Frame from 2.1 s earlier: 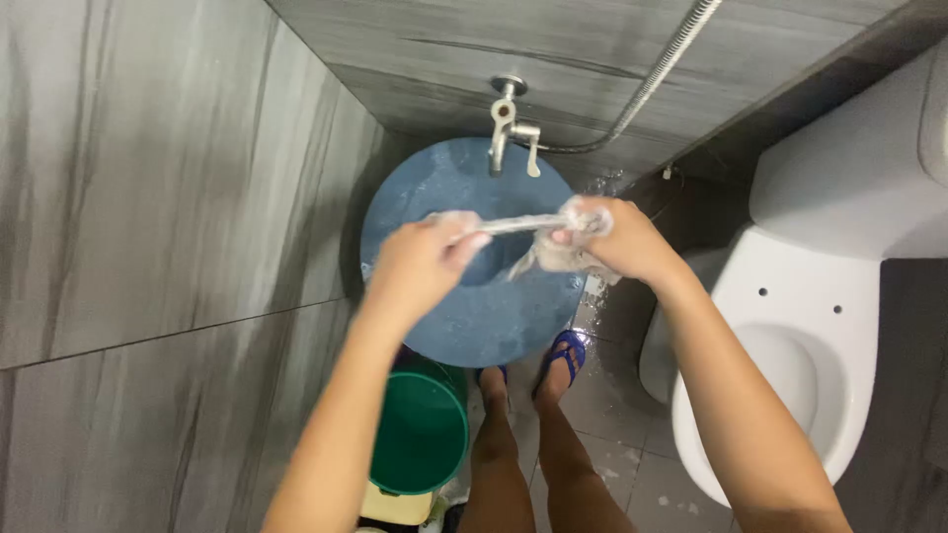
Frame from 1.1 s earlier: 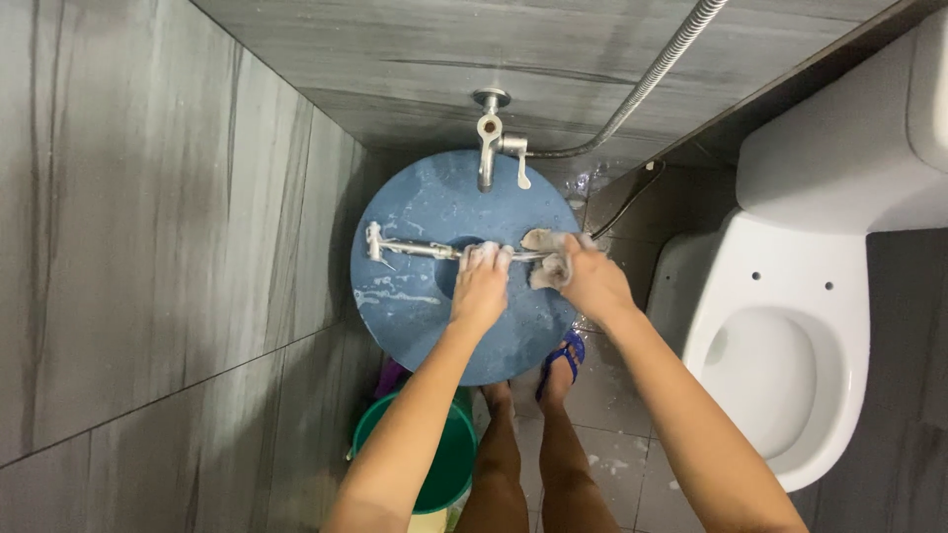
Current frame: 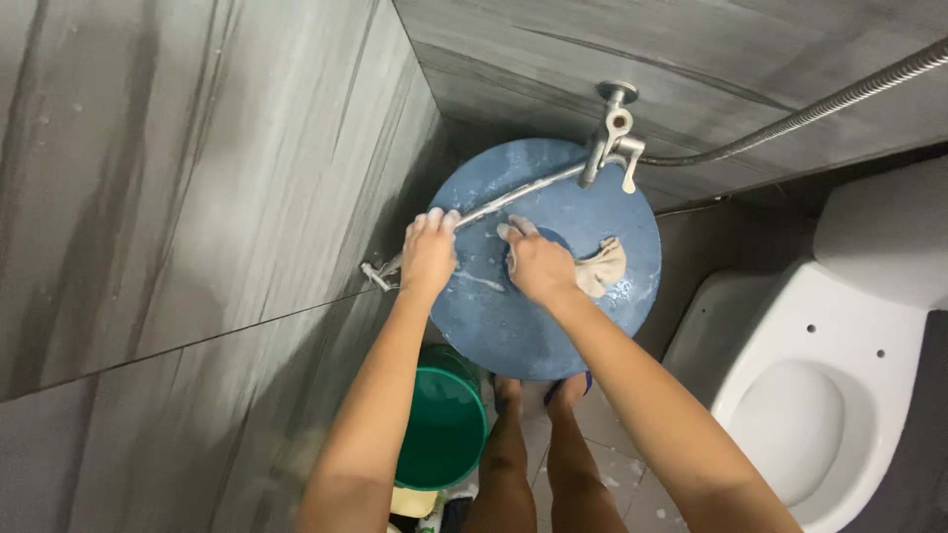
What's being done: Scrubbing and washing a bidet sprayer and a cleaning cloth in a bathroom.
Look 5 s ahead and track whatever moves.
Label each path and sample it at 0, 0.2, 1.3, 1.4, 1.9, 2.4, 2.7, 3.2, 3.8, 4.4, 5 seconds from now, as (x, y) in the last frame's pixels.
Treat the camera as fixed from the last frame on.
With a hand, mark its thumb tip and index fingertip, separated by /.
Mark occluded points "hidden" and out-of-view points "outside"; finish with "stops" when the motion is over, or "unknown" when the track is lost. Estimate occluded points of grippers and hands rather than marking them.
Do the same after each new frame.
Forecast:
chrome bidet sprayer with hose: (468, 218) (472, 208) (555, 239) (558, 238) (570, 245) (571, 247) (569, 247) (578, 244) (590, 256) outside outside
beige cleaning cloth: (597, 268) (602, 271) (570, 261) (571, 260) (575, 267) (571, 272) (566, 272) (567, 281) (591, 284) (673, 351) (664, 445)
left hand: (450, 237)/(455, 214) (466, 233)/(464, 202) (534, 260)/(526, 256) (530, 262)/(527, 246) (536, 275)/(533, 242) (534, 273)/(536, 245) (532, 267)/(536, 239) (533, 270)/(533, 234) (536, 281)/(535, 239) (650, 346)/(643, 320) (667, 446)/(684, 420)
right hand: (514, 255)/(503, 230) (519, 256)/(510, 231) (548, 262)/(571, 230) (560, 271)/(571, 228) (569, 270)/(577, 229) (568, 277)/(573, 234) (569, 277)/(563, 237) (565, 285)/(572, 240) (587, 289)/(596, 257) (688, 371)/(694, 346) (807, 457)/(815, 467)

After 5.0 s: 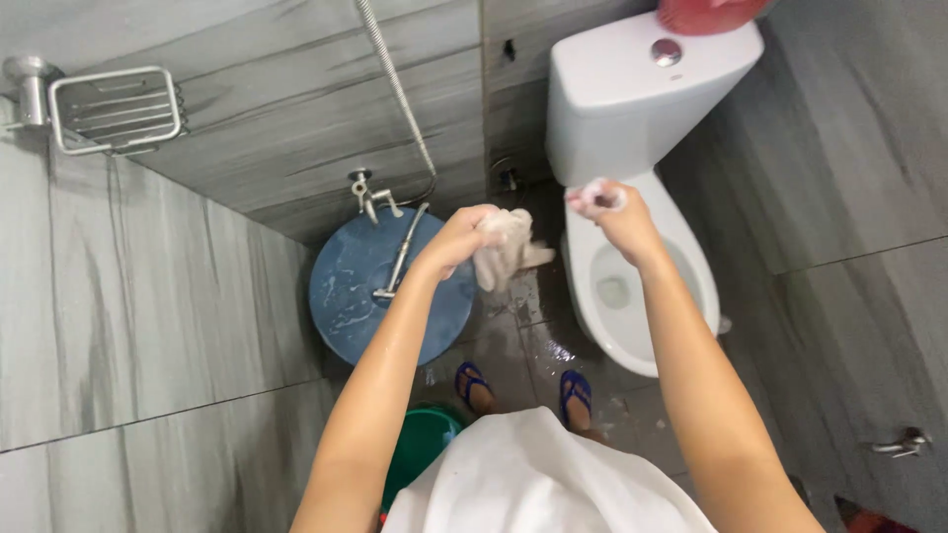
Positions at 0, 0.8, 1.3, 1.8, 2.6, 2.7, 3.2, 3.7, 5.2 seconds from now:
beige cleaning cloth: (505, 246) (509, 235) (504, 227) (454, 227) (562, 216) (566, 218) (566, 230) (582, 217) (556, 240)
left hand: (502, 242)/(509, 226) (445, 250)/(436, 229) (434, 201)/(426, 176) (346, 196)/(328, 170) (554, 253)/(582, 205) (559, 246)/(588, 209) (545, 224)/(553, 198) (518, 243)/(521, 235) (549, 244)/(551, 235)
right hand: (577, 200)/(585, 203) (568, 239)/(576, 224) (571, 232)/(568, 209) (595, 258)/(593, 244) (585, 196)/(579, 190) (593, 196)/(581, 191) (575, 200)/(574, 205) (637, 147)/(636, 142) (573, 160)/(578, 145)

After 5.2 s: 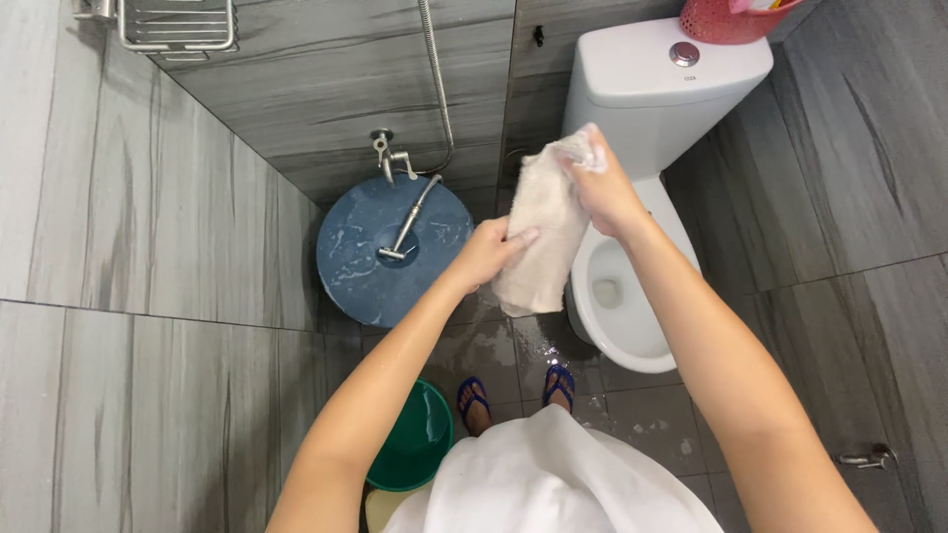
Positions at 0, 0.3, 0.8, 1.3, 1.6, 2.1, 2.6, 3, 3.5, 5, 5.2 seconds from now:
chrome bidet sprayer with hose: (406, 228) (406, 228) (406, 228) (406, 228) (406, 228) (438, 152) (409, 169) (366, 207) (375, 154) (436, 162) (451, 159)
beige cleaning cloth: (544, 230) (543, 226) (499, 231) (508, 248) (514, 246) (531, 227) (440, 237) (415, 263) (441, 222) (457, 230) (486, 221)
left hand: (537, 233)/(539, 226) (534, 235)/(514, 233) (497, 225)/(486, 203) (498, 241)/(495, 230) (504, 238)/(500, 227) (461, 220)/(455, 215) (435, 256)/(432, 252) (383, 281)/(374, 291) (410, 250)/(404, 257) (430, 233)/(431, 241) (436, 240)/(444, 251)
right hand: (559, 154)/(563, 140) (535, 196)/(520, 205) (534, 233)/(505, 227) (511, 233)/(506, 229) (513, 231)/(505, 230) (539, 217)/(533, 214) (452, 251)/(441, 240) (423, 261)/(411, 259) (448, 227)/(435, 219) (458, 236)/(450, 224) (485, 229)/(481, 219)

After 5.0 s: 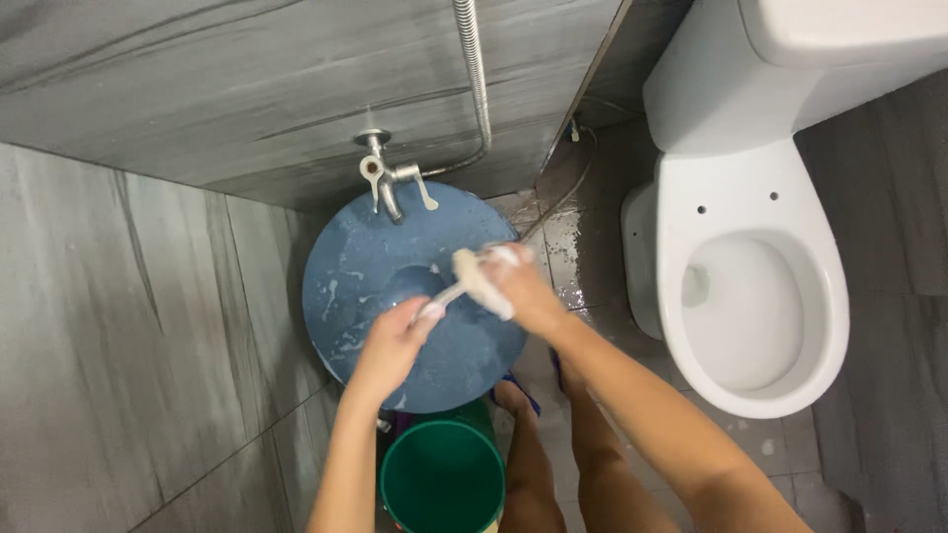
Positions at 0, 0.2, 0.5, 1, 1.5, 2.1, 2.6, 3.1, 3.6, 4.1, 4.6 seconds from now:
chrome bidet sprayer with hose: (447, 296) (469, 298) (508, 288) (542, 301) (534, 287) (527, 292) (536, 260) (547, 250) (546, 258) (530, 247) (533, 260)
beige cleaning cloth: (483, 280) (530, 249) (544, 247) (555, 287) (552, 239) (538, 277) (544, 242) (558, 216) (561, 244) (586, 215) (550, 234)
left hand: (437, 313)/(439, 314) (444, 327)/(454, 341) (494, 317)/(503, 332) (546, 307)/(555, 301) (529, 323)/(537, 324) (523, 304)/(517, 301) (535, 267)/(541, 266) (542, 261)/(551, 265) (541, 268)/(548, 273) (515, 273)/(524, 281) (526, 278)/(539, 277)
right hand: (484, 289)/(475, 269) (526, 262)/(524, 244) (540, 258)/(538, 235) (552, 310)/(542, 280) (550, 246)/(536, 237) (540, 285)/(527, 265) (539, 247)/(531, 232) (556, 218)/(548, 213) (554, 252)/(542, 239) (610, 202)/(588, 185) (548, 237)/(551, 220)

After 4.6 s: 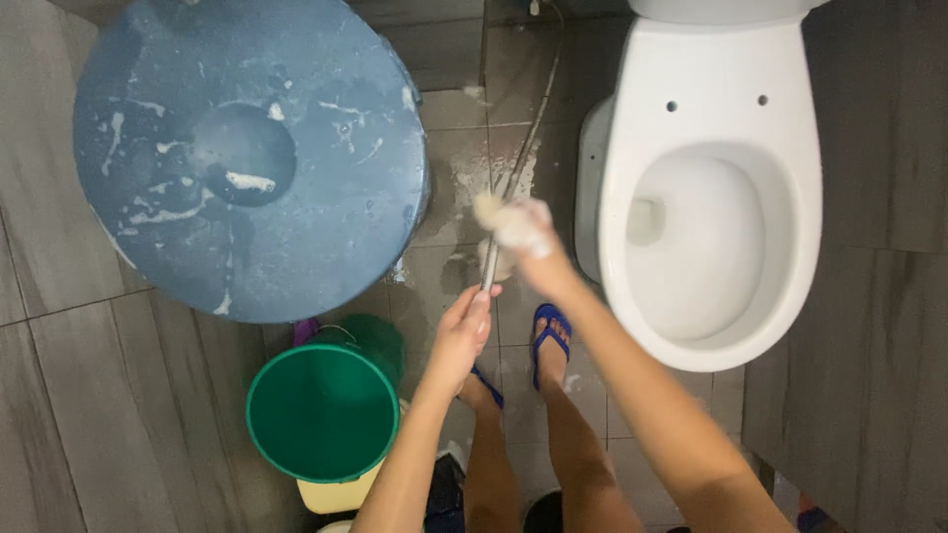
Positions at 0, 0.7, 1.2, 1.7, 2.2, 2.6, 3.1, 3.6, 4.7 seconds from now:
chrome bidet sprayer with hose: (490, 269) (526, 274) (521, 270) (508, 309) (508, 287) (527, 267) (527, 254) (527, 252) (505, 310)
beige cleaning cloth: (508, 230) (543, 136) (552, 143) (501, 272) (507, 249) (528, 190) (526, 160) (516, 180) (504, 267)
left hand: (484, 297)/(501, 290) (517, 324)/(535, 324) (502, 315)/(519, 319) (510, 312)/(522, 325) (513, 297)/(524, 299) (523, 300)/(525, 320) (529, 295)/(531, 306) (527, 287)/(532, 296) (505, 316)/(510, 342)
right hand: (506, 234)/(507, 210) (552, 113)/(542, 100) (580, 127)/(550, 119) (528, 267)/(509, 264) (533, 241)/(529, 227) (552, 177)/(538, 169) (545, 155)/(549, 146) (540, 167)/(540, 163) (519, 249)/(509, 242)

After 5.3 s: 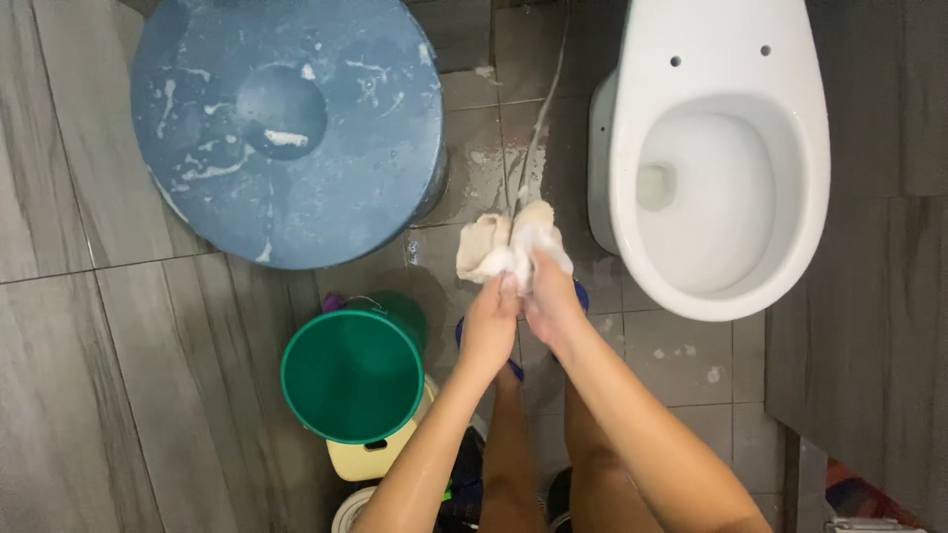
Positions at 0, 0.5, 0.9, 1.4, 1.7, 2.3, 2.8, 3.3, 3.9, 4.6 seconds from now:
chrome bidet sprayer with hose: (511, 274) (526, 284) (550, 277) (513, 297) (510, 303) (536, 317) (555, 312) (530, 302) (554, 288) (516, 258)
beige cleaning cloth: (510, 246) (544, 237) (551, 230) (513, 269) (509, 277) (526, 282) (557, 261) (533, 275) (548, 232) (551, 293)
left hand: (511, 280)/(513, 278) (527, 300)/(530, 315) (547, 292)/(550, 306) (514, 300)/(524, 323) (516, 308)/(525, 328) (539, 325)/(550, 342) (546, 331)/(544, 326) (533, 299)/(535, 314) (551, 320)/(555, 327) (506, 274)/(523, 290)
right hand: (535, 246)/(526, 234) (567, 218)/(547, 209) (580, 211)/(562, 212) (519, 275)/(515, 253) (522, 278)/(515, 261) (538, 258)/(523, 256) (583, 234)/(563, 237) (551, 272)/(539, 258) (579, 209)/(555, 205) (548, 292)/(536, 268)

